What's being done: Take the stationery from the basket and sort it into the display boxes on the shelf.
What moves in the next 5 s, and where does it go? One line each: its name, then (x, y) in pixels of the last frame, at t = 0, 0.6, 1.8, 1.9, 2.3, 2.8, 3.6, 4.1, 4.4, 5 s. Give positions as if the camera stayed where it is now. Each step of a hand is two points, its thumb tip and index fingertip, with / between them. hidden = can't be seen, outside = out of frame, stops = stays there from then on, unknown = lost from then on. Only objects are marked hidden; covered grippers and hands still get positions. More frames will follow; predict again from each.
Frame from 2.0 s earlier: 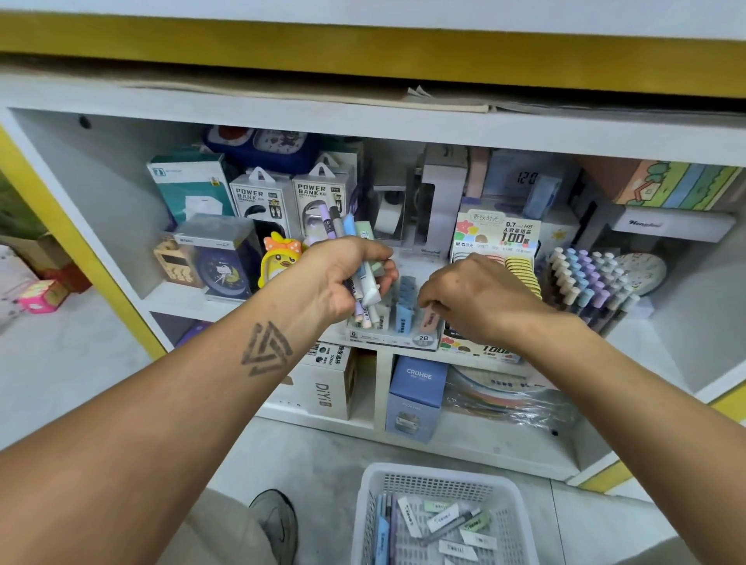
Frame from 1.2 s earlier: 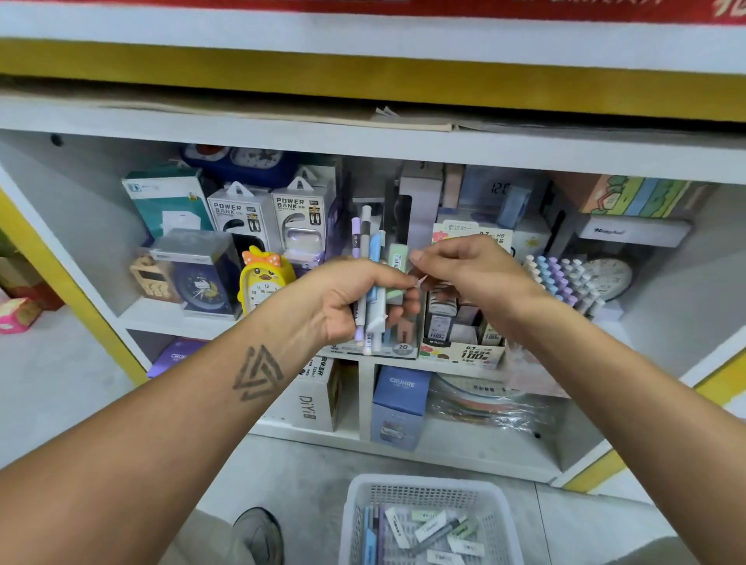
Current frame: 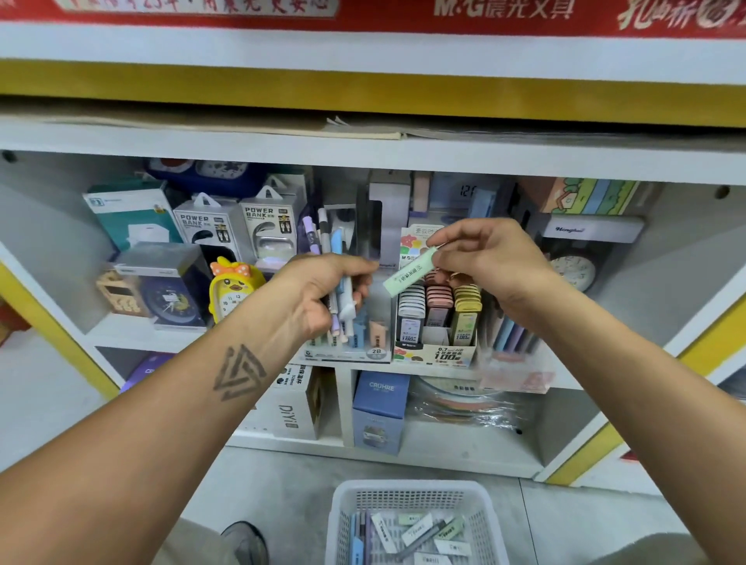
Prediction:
green eraser: (410, 271) (343, 270) hidden hidden hidden hidden hidden hidden hidden hidden
white eraser: (346, 301) (273, 286) (316, 301) (343, 288) (421, 255) (414, 261) (351, 252) (348, 265) hidden hidden
blue eraser: (338, 242) hidden hidden hidden hidden hidden (261, 279) (260, 275) (267, 271) (403, 286)
gray pen: hidden hidden hidden hidden hidden hidden (277, 286) (277, 286) (283, 282) (460, 286)
purple pen: (315, 247) hidden (292, 303) (326, 303) (372, 286) (361, 300) (247, 293) (250, 293) (255, 291) (380, 310)
bunch of pastel pens: (333, 282) (262, 287) (294, 286) (326, 281) (376, 277) (364, 284) (254, 282) (256, 282) (261, 279) (390, 300)
left hand: (375, 271)/(367, 272) (284, 261)/(278, 261) (326, 260)/(329, 266) (351, 255)/(354, 264) (397, 253)/(405, 258) (396, 265)/(401, 271) (270, 265)/(279, 263) (274, 263)/(285, 261) (287, 261)/(291, 255) (428, 285)/(436, 288)
right hand: (434, 261)/(428, 251) (357, 256)/(349, 249) (317, 288)/(342, 279) (342, 302)/(366, 289) (445, 275)/(445, 270) (438, 257)/(437, 244) (369, 241)/(363, 242) (356, 259)/(348, 258) (348, 252)/(338, 246) (488, 237)/(479, 224)

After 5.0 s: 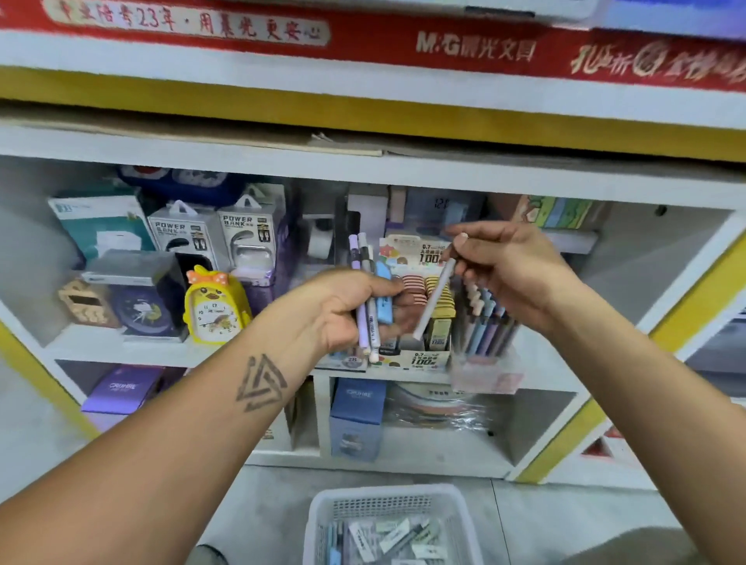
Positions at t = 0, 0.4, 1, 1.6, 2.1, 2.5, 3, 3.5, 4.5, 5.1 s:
blue eraser: (384, 294) (445, 310) (467, 312) (478, 315) (475, 296) (391, 286) (352, 286) (338, 295) hidden hidden
green eraser: hidden hidden hidden hidden (436, 304) (319, 274) (281, 259) (285, 262) (341, 276) (445, 284)
gray pen: (436, 294) (509, 307) (522, 330) (516, 336) hidden hidden hidden hidden hidden hidden
purple pen: (361, 317) (423, 324) (436, 331) (441, 332) (411, 320) (304, 292) (267, 294) (270, 295) (305, 300) (380, 320)
bunch of pastel pens: (371, 308) (432, 318) (447, 325) (452, 327) (423, 319) (312, 290) (279, 293) (280, 291) (315, 295) (388, 320)
left hand: (406, 293)/(414, 296) (457, 300)/(468, 303) (476, 309)/(485, 314) (483, 319)/(495, 320) (456, 304)/(467, 305) (325, 274)/(325, 266) (289, 268)/(295, 265) (293, 266)/(301, 265) (349, 276)/(354, 272) (430, 295)/(436, 302)
right hand: (462, 248)/(453, 236) (542, 264)/(543, 259) (528, 309)/(527, 303) (521, 318)/(513, 318) (492, 277)/(492, 271) (407, 272)/(406, 265) (361, 273)/(359, 271) (342, 286)/(335, 281) (361, 246)/(353, 254) (468, 277)/(465, 265)

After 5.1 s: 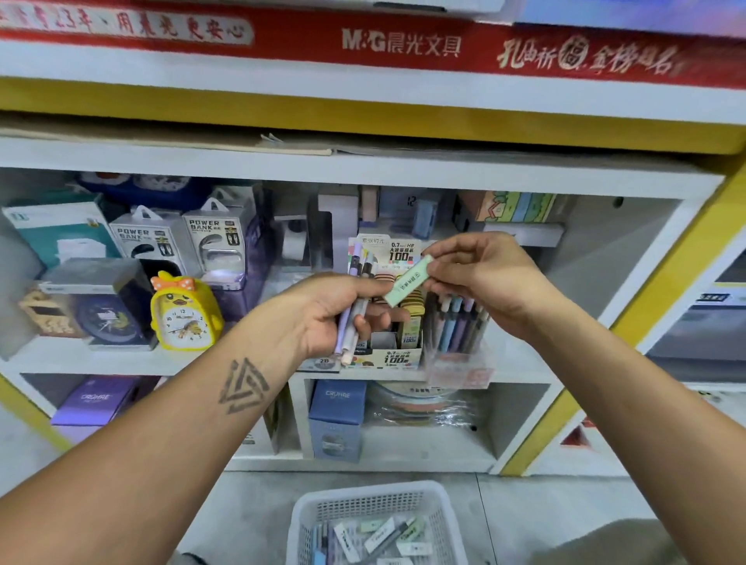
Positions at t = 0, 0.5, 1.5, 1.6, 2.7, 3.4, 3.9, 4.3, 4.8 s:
green eraser: (409, 281) (344, 266) (270, 285) hidden hidden hidden hidden hidden hidden
purple pen: (345, 319) (254, 296) (184, 299) (186, 299) (474, 286) (467, 327) hidden hidden hidden
pale pink pen: hidden hidden hidden hidden (405, 368) (408, 340) (428, 346) (467, 313) (445, 325)
pale pink pen: hidden hidden hidden hidden (399, 357) (419, 340) (440, 343) (387, 314) (396, 330)
gray pen: hidden hidden hidden hidden hidden (401, 334) (422, 334) (379, 309) (385, 322)
bunch of pastel pens: (353, 319) (265, 292) (197, 294) (198, 294) (412, 344) (410, 330) (431, 333) (383, 310) (390, 325)
left hand: (393, 293)/(401, 299) (286, 267)/(290, 274) (198, 264)/(222, 257) (206, 262)/(222, 254) (444, 317)/(441, 324) (429, 317)/(441, 312) (457, 325)/(465, 314) (402, 286)/(408, 283) (412, 307)/(419, 297)
right hand: (431, 273)/(428, 262) (364, 258)/(360, 250) (280, 281)/(274, 286) (280, 284)/(273, 289) (514, 243)/(513, 246) (466, 320)/(470, 319) (466, 277)/(463, 275) (476, 283)/(479, 274) (446, 318)/(454, 318)

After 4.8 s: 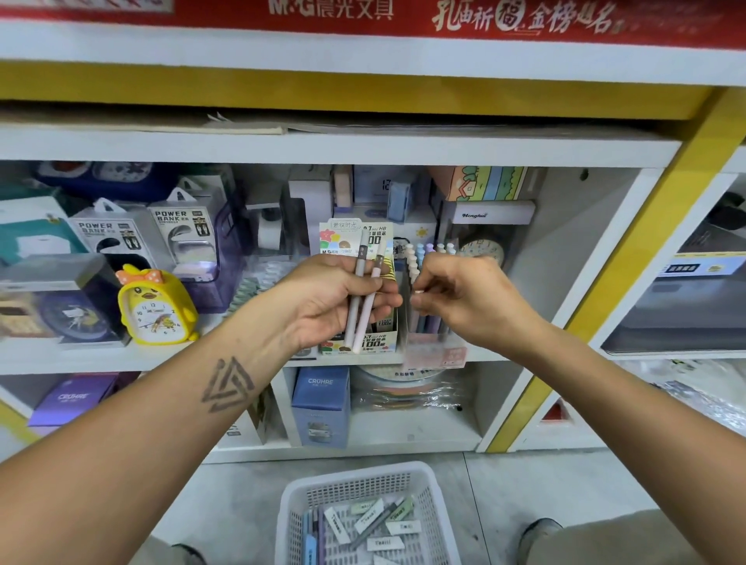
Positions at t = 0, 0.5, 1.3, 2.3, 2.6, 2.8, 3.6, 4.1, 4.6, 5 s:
pale pink pen: (366, 312) (384, 313) (424, 305) (422, 312) hidden hidden hidden hidden hidden hidden
gray pen: (354, 305) (369, 305) (359, 298) (367, 300) (404, 300) (448, 287) (456, 313) (455, 314) hidden hidden
bunch of pastel pens: (360, 308) (375, 308) hidden hidden hidden hidden hidden hidden hidden hidden
left hand: (380, 288)/(389, 278) (401, 300)/(413, 291) (364, 269)/(391, 278) (380, 282)/(397, 274) (420, 290)/(427, 273) (422, 278)/(428, 265) (421, 327)/(432, 270) (417, 327)/(431, 271) (358, 404)/(367, 408) (325, 563)/(320, 555)
right hand: (415, 298)/(422, 297) (415, 261)/(413, 255) (434, 282)/(426, 275) (426, 298)/(425, 299) (436, 253)/(430, 238) (470, 237)/(466, 224) (465, 295)/(474, 292) (468, 299)/(458, 293) (407, 428)/(395, 425) (425, 560)/(416, 533)

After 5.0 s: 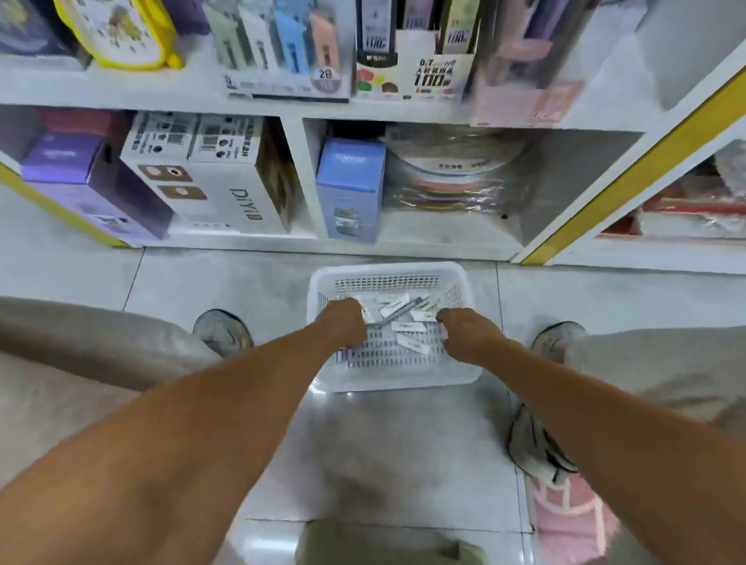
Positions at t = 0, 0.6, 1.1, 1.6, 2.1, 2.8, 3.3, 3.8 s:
bunch of pens and erasers: (390, 317) (369, 315) (368, 320) (368, 322) (370, 324) (374, 321) (384, 314) (380, 313)
left hand: (355, 332)/(350, 327) (358, 337)/(339, 319) (362, 333)/(354, 332) (377, 325)/(379, 330) (379, 320)/(383, 324) (390, 322)/(387, 317) (370, 323)/(364, 306) (388, 329)/(375, 321)
right hand: (450, 339)/(443, 320) (429, 333)/(417, 301) (416, 341)/(416, 338) (388, 355)/(387, 350) (389, 358)/(391, 351) (388, 337)/(386, 313) (406, 333)/(403, 307) (414, 335)/(416, 333)

